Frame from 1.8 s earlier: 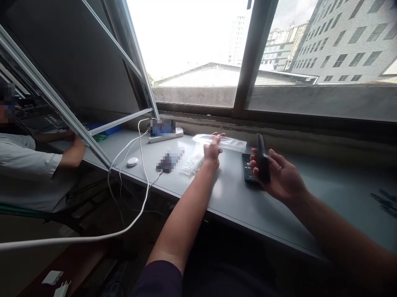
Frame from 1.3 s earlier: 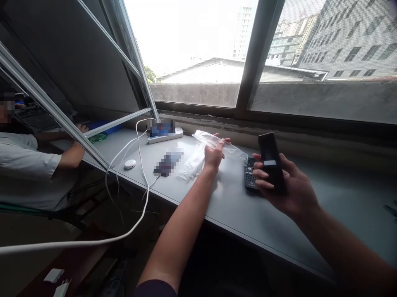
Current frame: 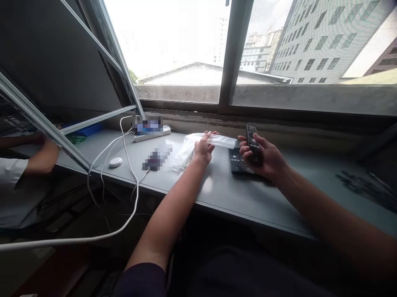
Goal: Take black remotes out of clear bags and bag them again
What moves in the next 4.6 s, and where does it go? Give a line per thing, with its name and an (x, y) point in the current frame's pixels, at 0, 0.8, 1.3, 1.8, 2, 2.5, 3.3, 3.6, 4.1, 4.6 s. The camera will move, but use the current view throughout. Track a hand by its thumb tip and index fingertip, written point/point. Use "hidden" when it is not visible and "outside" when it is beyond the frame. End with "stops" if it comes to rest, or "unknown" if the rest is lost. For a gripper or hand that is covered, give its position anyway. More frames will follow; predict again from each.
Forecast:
black remote control: (254, 144) (250, 146) (250, 146) (249, 152) (250, 153) (249, 153) (255, 143) (250, 146) (247, 145) (242, 153)
clear plastic bag: (214, 139) (211, 135) (211, 135) (208, 134) (208, 135) (210, 136) (211, 136) (209, 136) (206, 134) (205, 132)
left hand: (212, 131)/(209, 129) (213, 128)/(207, 125) (212, 128)/(208, 126) (209, 127)/(205, 126) (209, 127)/(206, 125) (211, 128)/(209, 126) (213, 128)/(209, 126) (211, 127)/(207, 127) (207, 127)/(204, 126) (205, 127)/(202, 124)
right hand: (253, 135)/(244, 135) (253, 141)/(244, 141) (250, 142)/(244, 141) (240, 156)/(248, 147) (242, 154)/(246, 147) (243, 152)/(243, 149) (241, 152)/(242, 147) (241, 152)/(239, 146) (240, 153)/(239, 150) (240, 149)/(238, 154)

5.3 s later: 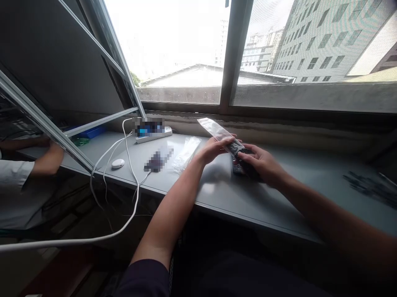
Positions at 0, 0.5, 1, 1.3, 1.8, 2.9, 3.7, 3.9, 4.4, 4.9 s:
black remote control: (243, 157) (237, 145) (234, 141) (231, 138) (223, 135) (222, 134) (217, 132) (220, 132) (223, 137) (231, 133)
clear plastic bag: (220, 134) (207, 130) (218, 132) (221, 133) (214, 132) (222, 134) (220, 135) (224, 136) (225, 140) (239, 138)
left hand: (235, 137)/(235, 136) (224, 129)/(223, 129) (223, 129)/(222, 132) (224, 131)/(223, 132) (217, 129)/(215, 131) (229, 134)/(228, 135) (230, 135)/(228, 136) (235, 139)/(233, 139) (218, 131)/(219, 135) (227, 130)/(225, 131)
right hand: (238, 153)/(237, 146) (242, 148)/(241, 152) (243, 147)/(242, 151) (243, 147)/(241, 150) (246, 145)/(244, 141) (247, 143)/(235, 146) (249, 143)/(244, 141) (244, 147)/(238, 146) (243, 147)/(238, 147) (270, 131)/(246, 136)

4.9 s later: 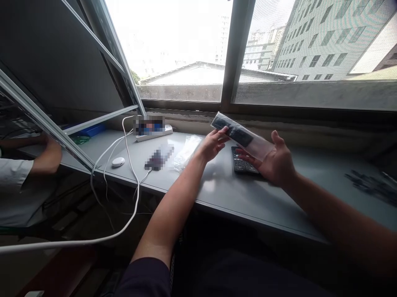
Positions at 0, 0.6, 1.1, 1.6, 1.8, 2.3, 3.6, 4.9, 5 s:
black remote control: (233, 131) (242, 138) (240, 140) (232, 144) (227, 142) (221, 144) (224, 161) stops
clear plastic bag: (241, 136) (245, 139) (241, 141) (235, 146) (232, 145) (225, 147) (225, 166) stops
clear plastic bag: hidden hidden hidden hidden hidden hidden (188, 152) (238, 140) (227, 136)
left hand: (228, 128)/(226, 129) (237, 134)/(240, 138) (236, 138)/(235, 138) (232, 130)/(234, 141) (227, 134)/(227, 137) (217, 134)/(217, 137) (199, 147)/(200, 146) (235, 139)/(234, 139) (227, 131)/(226, 134)
right hand: (272, 129)/(247, 135) (283, 127)/(255, 136) (242, 153)/(242, 145) (245, 154)/(240, 147) (242, 155)/(239, 148) (241, 158)/(236, 156) (231, 173)/(227, 175) (237, 160)/(233, 154) (238, 159)/(233, 156)

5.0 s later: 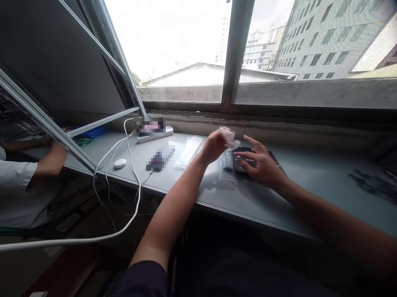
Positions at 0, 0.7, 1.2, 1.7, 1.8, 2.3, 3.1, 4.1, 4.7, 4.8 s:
clear plastic bag: (228, 137) (227, 133) (224, 137) (220, 135) (220, 134) (219, 134) (219, 136) stops
left hand: (228, 131)/(227, 134) (217, 134)/(217, 129) (237, 141)/(242, 144) (232, 136)/(235, 138) (232, 136)/(235, 138) (233, 139)/(235, 138) (233, 141)/(235, 141) (231, 139)/(231, 140) stops
right hand: (239, 160)/(234, 156) (250, 149)/(242, 145) (249, 150)/(243, 152) (248, 150)/(242, 145) (248, 151)/(241, 146) (245, 153)/(237, 147) stops

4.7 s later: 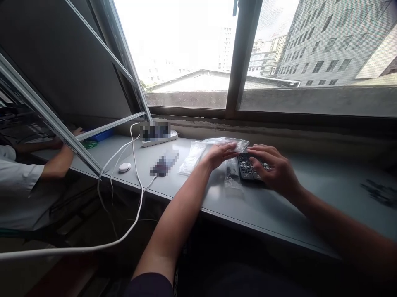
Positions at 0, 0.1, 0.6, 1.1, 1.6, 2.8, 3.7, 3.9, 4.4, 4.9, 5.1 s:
clear plastic bag: (226, 143) (226, 143) (224, 142) (224, 141) (225, 143) (230, 144) (233, 140) stops
left hand: (236, 144)/(236, 144) (236, 144)/(237, 144) (243, 150)/(244, 149) (243, 151)/(244, 148) (243, 150)/(244, 150) (233, 142)/(241, 147) (237, 141)/(243, 143) (237, 141)/(243, 143) (237, 142)/(243, 145) (236, 142)/(242, 144) (235, 138)/(240, 141)
right hand: (252, 159)/(244, 151) (251, 160)/(244, 151) (248, 162)/(241, 156) (248, 162)/(241, 152) (248, 162)/(244, 149) (245, 165)/(245, 144) (249, 161)/(247, 144) (250, 161)/(245, 146) (249, 163)/(242, 148) (247, 164)/(242, 155) (246, 165)/(241, 154)

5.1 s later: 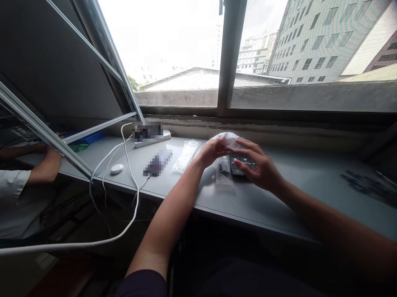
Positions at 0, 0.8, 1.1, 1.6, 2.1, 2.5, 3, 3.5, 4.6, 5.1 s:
clear plastic bag: (225, 138) (230, 143) (231, 144) (223, 140) (226, 142) (223, 144) (226, 143) (223, 142) (211, 140) (213, 140)
black remote control: (270, 162) (270, 162) (270, 162) (270, 162) (270, 162) (270, 162) (270, 162) (270, 162) hidden (267, 152)
left hand: (225, 137)/(231, 139) (227, 140)/(232, 140) (226, 138)/(233, 142) (214, 133)/(222, 131) (217, 134)/(224, 132) (202, 133)/(212, 131) (228, 139)/(235, 140) (223, 134)/(231, 135) (216, 136)/(216, 132) (219, 136)/(219, 132)

